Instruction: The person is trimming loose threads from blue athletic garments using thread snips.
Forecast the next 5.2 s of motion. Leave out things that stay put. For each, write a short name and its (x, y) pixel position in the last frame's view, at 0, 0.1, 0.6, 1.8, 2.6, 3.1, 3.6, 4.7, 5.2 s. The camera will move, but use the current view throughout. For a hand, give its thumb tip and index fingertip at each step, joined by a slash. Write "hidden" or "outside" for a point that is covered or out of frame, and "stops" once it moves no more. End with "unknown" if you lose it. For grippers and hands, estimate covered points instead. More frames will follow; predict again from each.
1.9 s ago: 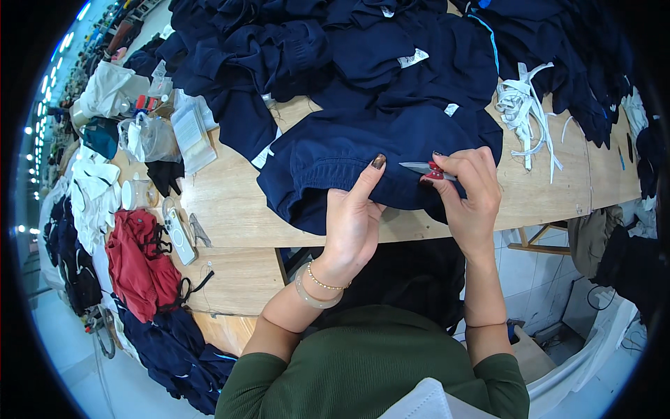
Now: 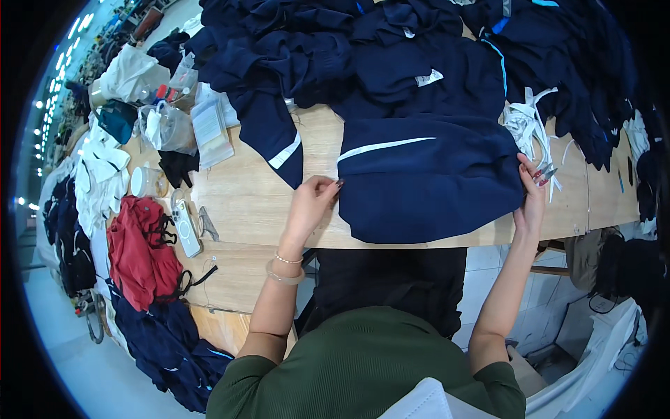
red-handled thread snips: (543, 176) (543, 172) (602, 177) (526, 196) (525, 199) (521, 207) (497, 201) (478, 163) (479, 166)
navy athletic shorts with white stripe: (431, 180) (431, 180) (404, 173) (400, 181) (401, 183) (399, 183) (399, 183) (387, 190) (380, 192)
left hand: (335, 181)/(332, 182) (345, 173)/(339, 180) (200, 183)/(188, 192) (477, 176)/(481, 169) (483, 186)/(490, 177) (474, 166)/(477, 167) (481, 172)/(479, 171) (413, 196)/(401, 157) (425, 195)/(423, 176)
right hand: (524, 166)/(521, 154) (524, 162)/(521, 150) (567, 153)/(567, 129) (510, 187)/(508, 167) (509, 193)/(512, 168) (520, 206)/(524, 205) (492, 200)/(504, 206) (491, 160)/(473, 153) (494, 162)/(475, 156)

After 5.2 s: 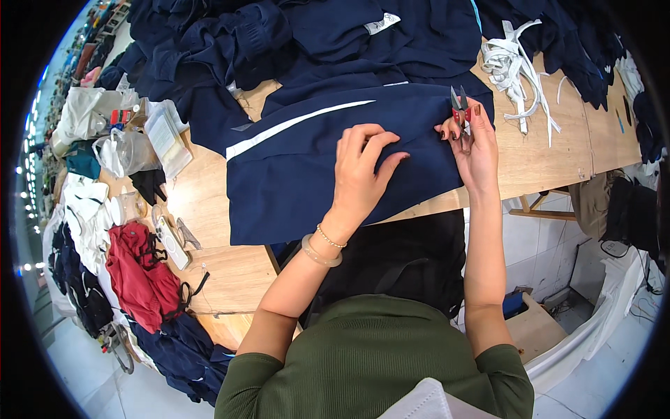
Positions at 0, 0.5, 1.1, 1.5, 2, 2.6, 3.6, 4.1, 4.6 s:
red-handled thread snips: (461, 113) (467, 106) (420, 141) (418, 140) (478, 77) (476, 86) (490, 96) (515, 126) (534, 102)
navy athletic shorts with white stripe: (348, 162) (347, 161) (348, 161) (348, 160) (355, 160) (362, 159) (357, 157) (353, 161) (361, 160)
left hand: (401, 156)/(394, 135) (387, 135)/(384, 135) (385, 132)/(384, 131) (380, 131)/(380, 131) (379, 110)/(377, 104) (376, 74)/(377, 72) (267, 86)/(275, 84) (233, 165)/(234, 165) (248, 162)/(253, 144)
right hand: (478, 107)/(454, 101) (471, 114)/(454, 102) (426, 148)/(423, 133) (426, 146)/(422, 131) (488, 83)/(465, 77) (481, 88)/(461, 84) (500, 96)/(476, 89) (502, 121)/(502, 135) (521, 105)/(519, 102)

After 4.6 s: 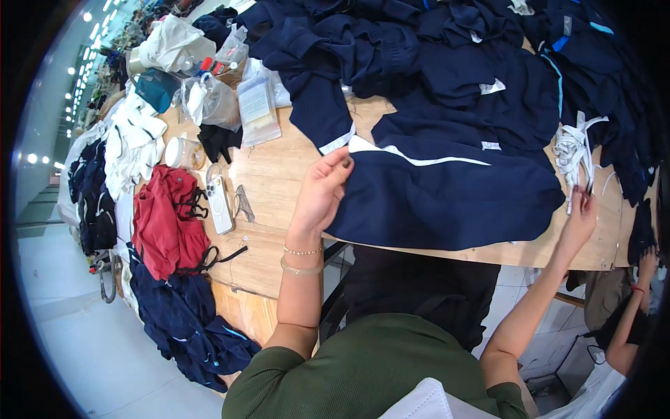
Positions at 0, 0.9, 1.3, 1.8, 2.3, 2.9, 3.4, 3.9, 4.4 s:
red-handled thread snips: (583, 189) (604, 187) (578, 218) (502, 213) (530, 222) (498, 207) (499, 207) (509, 213) (529, 168)
navy athletic shorts with white stripe: (445, 197) (486, 185) (477, 190) (467, 182) (469, 182) (476, 178) (477, 178) (478, 177) (484, 187)
left hand: (346, 162)/(355, 149) (406, 147)/(401, 137) (405, 203)/(410, 189) (438, 210)/(448, 201) (429, 179)/(434, 181) (438, 180)/(449, 186) (437, 178)/(450, 181) (433, 175)/(449, 176) (462, 174)/(465, 161)
right hand: (572, 188)/(572, 185) (588, 175)/(585, 177) (568, 206)/(561, 208) (507, 209)/(510, 192) (516, 222)/(527, 212) (488, 217)/(510, 204) (489, 217)/(510, 205) (481, 216)/(500, 190) (510, 168)/(504, 171)

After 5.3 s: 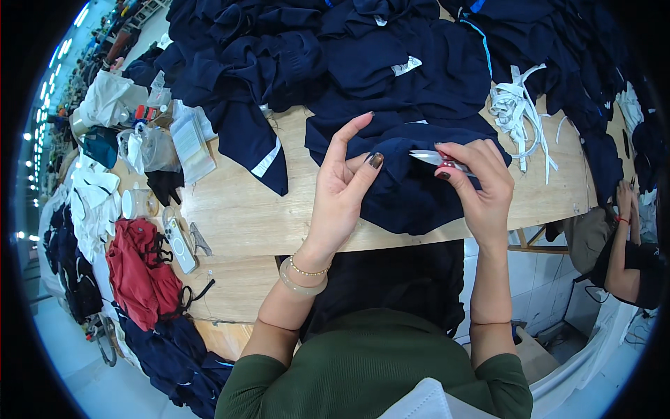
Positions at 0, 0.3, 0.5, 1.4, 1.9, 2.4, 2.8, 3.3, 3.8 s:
red-handled thread snips: (442, 160) (429, 159) (434, 157) (434, 155) (526, 186) (519, 176) (631, 147) (589, 119) (556, 103)
navy athletic shorts with white stripe: (406, 176) (405, 177) (404, 177) (402, 174) (404, 175) (409, 179) (422, 128) (587, 373) (391, 116)
left hand: (379, 161)/(366, 119) (384, 164)/(368, 117) (378, 159)/(367, 120) (374, 162)/(361, 122) (291, 134)/(296, 118) (328, 181)/(310, 170) (188, 110)/(190, 100) unknown
right hand: (438, 169)/(443, 149) (425, 169)/(431, 145) (425, 166)/(432, 144) (428, 162)/(438, 141) (514, 173)/(506, 176) (502, 170)/(499, 174) (612, 132)/(608, 118) unknown

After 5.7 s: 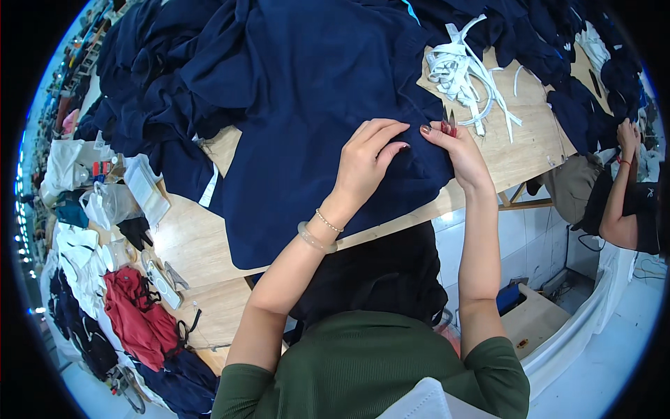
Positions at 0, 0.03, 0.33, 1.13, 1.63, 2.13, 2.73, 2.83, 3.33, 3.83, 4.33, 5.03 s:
red-handled thread snips: (449, 126) (449, 128) (451, 133) (445, 158) (457, 158) (467, 159) (426, 134) (420, 133) (412, 129) (461, 120) (470, 168) (552, 165)
navy athletic shorts with white stripe: (325, 131) (326, 131) (327, 130) (322, 134) (322, 129) (323, 125) (314, 122) (313, 123) (311, 124) (333, 136) (328, 147) (305, 147)
left hand: (400, 143)/(404, 126) (400, 143)/(404, 126) (399, 141)/(406, 132) (378, 131)/(380, 132) (375, 135)/(379, 138) (386, 133)/(388, 136) (383, 114)/(387, 117) (384, 113)/(387, 116) (385, 114)/(388, 116) (309, 117)/(313, 111) (239, 255)/(239, 252) (160, 265)/(159, 256)
right hand: (423, 128)/(421, 133) (424, 128)/(422, 133) (423, 137)/(424, 142) (457, 134)/(463, 132) (457, 165)/(465, 173) (468, 166)/(476, 167) (429, 139)/(436, 132) (423, 138)/(431, 132) (416, 135)/(424, 130) (452, 124)/(460, 118) (459, 167)/(454, 166) (538, 145)/(527, 135)

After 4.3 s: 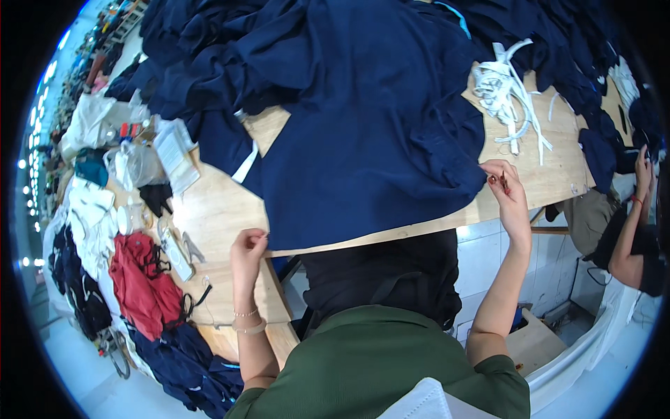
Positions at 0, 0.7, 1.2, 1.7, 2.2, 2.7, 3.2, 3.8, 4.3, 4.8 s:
red-handled thread snips: (502, 181) (577, 188) (510, 117) (509, 126) (507, 123) (504, 120) (513, 126) (505, 127) (519, 129) (361, 176)
navy athletic shorts with white stripe: (372, 141) (355, 137) (355, 145) (371, 150) (379, 154) (369, 154) (373, 151) (364, 158) (370, 155) (374, 141)
left hand: (262, 237)/(262, 234) (181, 235)/(181, 225) (203, 152)/(203, 145) (320, 139)/(321, 132) (384, 135)/(386, 136) (410, 226)/(404, 222) (434, 234)/(449, 195) (222, 193)/(217, 184) (249, 173)/(251, 170) (323, 172)/(331, 160)
right hand: (490, 180)/(486, 178) (566, 168)/(557, 157) (492, 110)/(489, 115) (486, 117)/(482, 121) (484, 115)/(479, 121) (484, 113)/(479, 117) (492, 116)/(485, 124) (490, 123)/(488, 129) (508, 124)/(500, 121) (358, 173)/(350, 150)

